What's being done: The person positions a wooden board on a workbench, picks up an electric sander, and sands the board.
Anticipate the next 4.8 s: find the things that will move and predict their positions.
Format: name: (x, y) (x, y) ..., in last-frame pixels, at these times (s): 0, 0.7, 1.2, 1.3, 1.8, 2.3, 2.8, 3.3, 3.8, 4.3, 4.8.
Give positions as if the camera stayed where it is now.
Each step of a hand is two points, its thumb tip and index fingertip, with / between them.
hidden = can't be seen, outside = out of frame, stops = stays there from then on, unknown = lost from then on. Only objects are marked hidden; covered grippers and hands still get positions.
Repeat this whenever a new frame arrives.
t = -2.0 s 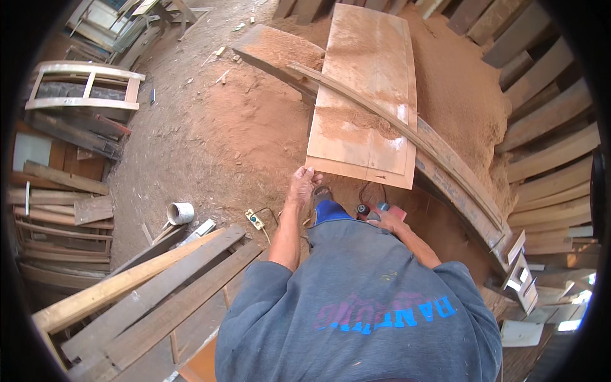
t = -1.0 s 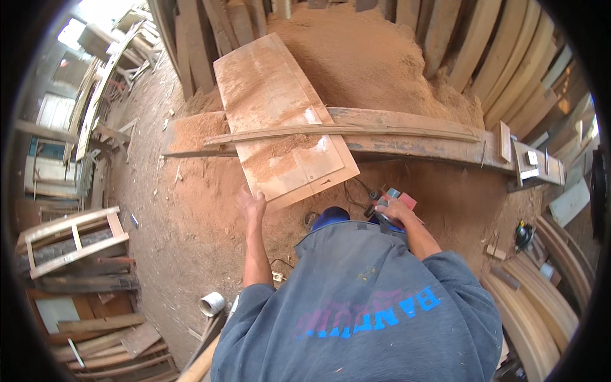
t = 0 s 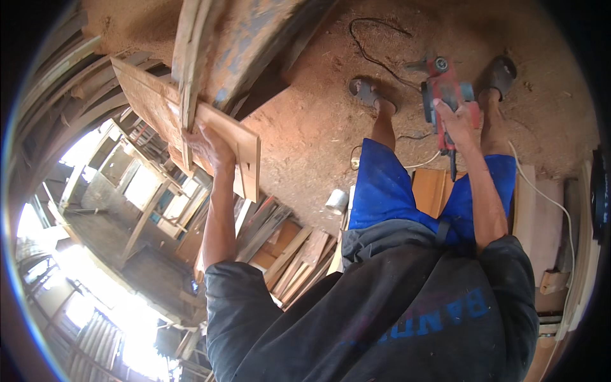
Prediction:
red electric planer/sander: (448, 103) (463, 80) (461, 77) (463, 78) (464, 79) (463, 79) (466, 82) (463, 76) stops
wide wooden panel board: (186, 124) (194, 139) (195, 142) (196, 138) (190, 135) stops
left hand: (203, 122)/(181, 130) (195, 143)/(180, 136) stops
right hand: (435, 103)/(441, 104) (451, 71)/(463, 65) (451, 72)/(463, 66) (453, 71)/(465, 65) (455, 71)/(471, 67) (454, 71)/(459, 68) (457, 73)/(463, 72) (456, 71)/(466, 67) (456, 71)/(462, 68) (453, 71)/(461, 70) (451, 73)/(461, 70)

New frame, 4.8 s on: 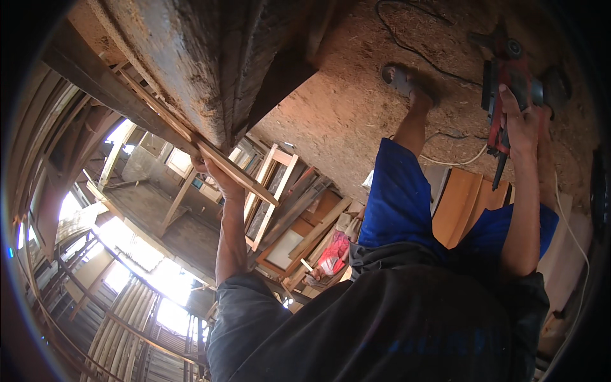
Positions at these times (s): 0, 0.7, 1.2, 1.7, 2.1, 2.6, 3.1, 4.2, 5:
red electric planer/sander: (512, 94) (497, 92) (464, 104) (395, 117) (334, 162) (299, 214) (264, 199) (256, 197) (250, 188)
wide wooden panel board: (205, 147) (194, 163) (211, 154) (207, 132) (194, 127) stops
left hand: (204, 161)/(197, 150) (239, 175)/(218, 164) (273, 186)/(275, 155) (265, 170)/(266, 149) (318, 166)/(327, 158) (315, 224)/(325, 208) (286, 202)/(300, 187) (270, 200)/(278, 189) (262, 189)/(269, 180)
right hand: (499, 86)/(514, 79) (489, 74)/(497, 80) (444, 86)/(462, 87) (384, 119)/(398, 104) (332, 180)/(334, 139) (288, 234)/(303, 223) (258, 232)/(270, 218) (251, 220)/(259, 206) (247, 208)/(250, 193)

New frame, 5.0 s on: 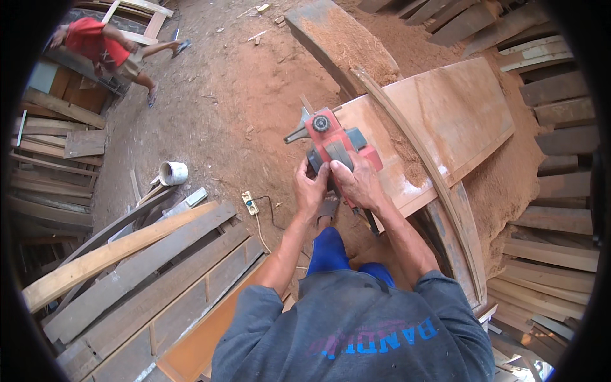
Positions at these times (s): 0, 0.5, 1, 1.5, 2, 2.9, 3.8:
red electric planer/sander: (336, 150) (300, 168) (369, 253) (408, 284) (401, 285) (394, 267) hidden
wide wooden panel board: (430, 132) (430, 132) (425, 144) (418, 138) (421, 155) (427, 151) (429, 124)
left hand: (327, 163)/(319, 158) (258, 161)/(251, 154) (350, 105)/(335, 90) (317, 155)/(307, 151) (310, 161)/(299, 161) (315, 164)/(302, 165) (363, 154)/(350, 152)
right hand: (333, 164)/(344, 164) (291, 194)/(304, 184) (360, 257)/(367, 247) (418, 278)/(412, 282) (409, 277)/(407, 276) (390, 266)/(389, 265) (433, 245)/(429, 246)

